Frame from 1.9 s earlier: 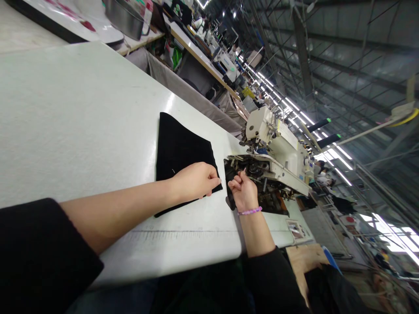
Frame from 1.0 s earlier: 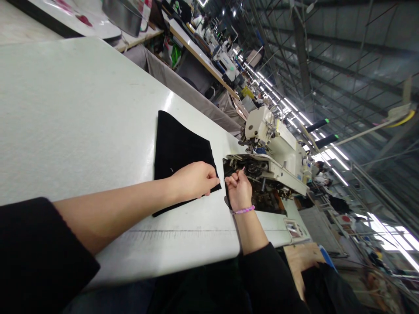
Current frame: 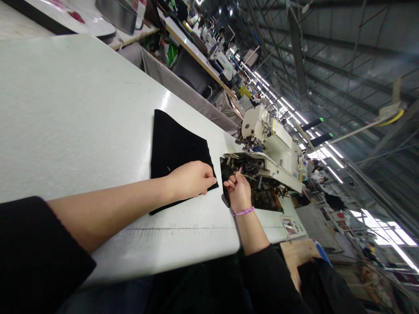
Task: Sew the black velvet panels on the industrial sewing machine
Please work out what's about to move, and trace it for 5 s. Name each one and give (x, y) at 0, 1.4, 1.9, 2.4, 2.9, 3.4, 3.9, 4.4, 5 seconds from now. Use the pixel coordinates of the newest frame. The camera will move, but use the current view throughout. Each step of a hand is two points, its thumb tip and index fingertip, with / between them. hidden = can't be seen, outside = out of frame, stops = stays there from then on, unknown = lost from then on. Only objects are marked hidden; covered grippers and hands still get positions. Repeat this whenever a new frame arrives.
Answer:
small pink tweezers: (239, 172) (240, 172) (238, 173) (232, 172) (233, 174) (230, 171) (234, 175) stops
left hand: (217, 181)/(210, 189) (216, 183)/(210, 190) (214, 184)/(208, 192) (210, 180)/(208, 187) stops
right hand: (237, 168)/(236, 175) (236, 168)/(236, 175) (235, 167)/(235, 175) (233, 167)/(231, 172) (231, 169)/(230, 174) (231, 164)/(229, 168) (233, 171)/(232, 174) stops

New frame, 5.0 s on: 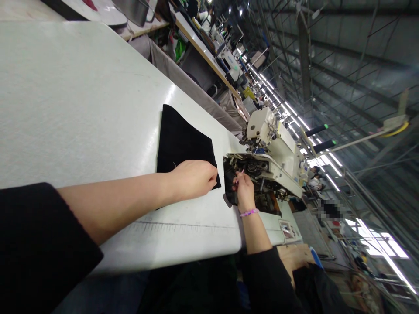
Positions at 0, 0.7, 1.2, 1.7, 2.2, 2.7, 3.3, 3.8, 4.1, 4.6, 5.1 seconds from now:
small pink tweezers: (240, 174) (241, 174) (245, 176) (244, 174) (244, 182) (244, 171) (241, 186) (249, 184) (253, 180) (255, 179) (258, 181)
right hand: (239, 171)/(236, 174) (239, 170)/(235, 173) (245, 178)/(239, 178) (245, 175)/(242, 173) (245, 181)/(241, 185) (246, 173)/(243, 176) (241, 184)/(239, 186) (250, 185)/(242, 190) (254, 176)/(244, 183) (258, 173)/(250, 181) (259, 177)/(253, 182)

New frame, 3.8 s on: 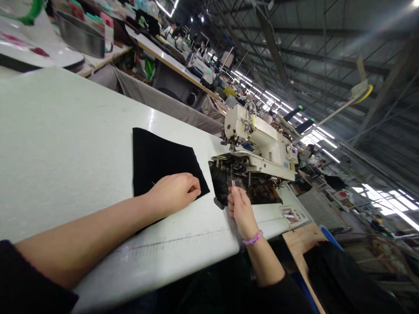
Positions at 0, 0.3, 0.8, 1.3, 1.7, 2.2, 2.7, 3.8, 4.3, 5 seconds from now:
small pink tweezers: (233, 184) (236, 179) (238, 178) (241, 179) (238, 181) (244, 180) (241, 181) (234, 181) (233, 178) (231, 179)
right hand: (233, 185)/(228, 191) (234, 176)/(229, 184) (239, 171)/(234, 181) (242, 175)/(236, 181) (239, 179)/(234, 184) (243, 177)/(239, 185) (242, 177)/(238, 186) (234, 174)/(231, 183) (232, 174)/(229, 183) (229, 177)/(228, 185)

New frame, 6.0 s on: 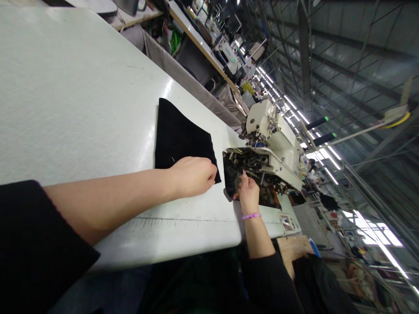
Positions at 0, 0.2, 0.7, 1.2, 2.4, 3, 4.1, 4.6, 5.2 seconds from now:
small pink tweezers: (241, 179) (239, 184) (240, 174) (242, 173) (236, 171) (236, 168) (233, 171) (251, 179) (258, 173)

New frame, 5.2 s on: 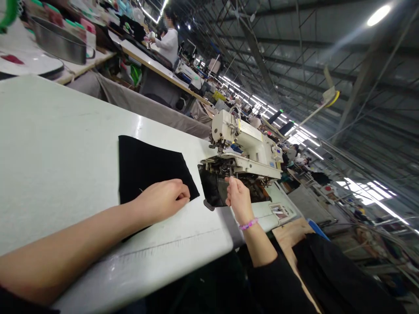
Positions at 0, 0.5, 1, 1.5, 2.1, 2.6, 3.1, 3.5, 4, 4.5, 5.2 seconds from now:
small pink tweezers: (228, 179) (227, 178) (220, 194) (220, 186) (221, 178) (221, 178) (223, 180) (216, 198) (218, 196) (219, 205) (221, 207)
left hand: (189, 197)/(188, 204) (190, 197)/(189, 202) (184, 202)/(186, 207) (181, 203)/(185, 207) (182, 202)/(185, 206) (181, 202)/(184, 206) (182, 202)/(185, 206) (182, 202)/(185, 206) (183, 203)/(185, 206) (182, 201)/(184, 206) (184, 196)/(182, 205)
right hand: (230, 177)/(225, 181) (230, 175)/(224, 180) (215, 204)/(220, 205) (220, 179)/(219, 185) (222, 173)/(218, 179) (223, 175)/(218, 179) (225, 176)/(222, 179) (216, 192)/(216, 197) (215, 194)/(214, 193) (220, 205)/(222, 205) (222, 197)/(223, 207)

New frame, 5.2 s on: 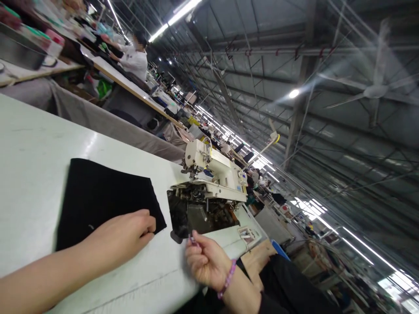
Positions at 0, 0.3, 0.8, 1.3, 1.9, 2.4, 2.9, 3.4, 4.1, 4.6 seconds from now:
small pink tweezers: (192, 240) (198, 224) (197, 220) (197, 210) (198, 214) (195, 229) (205, 237) (205, 237) (198, 213) (200, 207)
left hand: (153, 231)/(149, 243) (151, 234)/(151, 243) (148, 241)/(150, 245) (149, 242)/(152, 244) (147, 243)/(154, 243) (149, 239)/(149, 246) unknown
right hand: (195, 229)/(195, 239) (195, 226)/(193, 228) (199, 210)/(193, 218) (199, 201)/(196, 210) (201, 206)/(196, 214) (192, 227)/(191, 239) (205, 233)/(201, 237) (202, 236)/(200, 239) (200, 205)/(194, 212) (204, 202)/(198, 205)

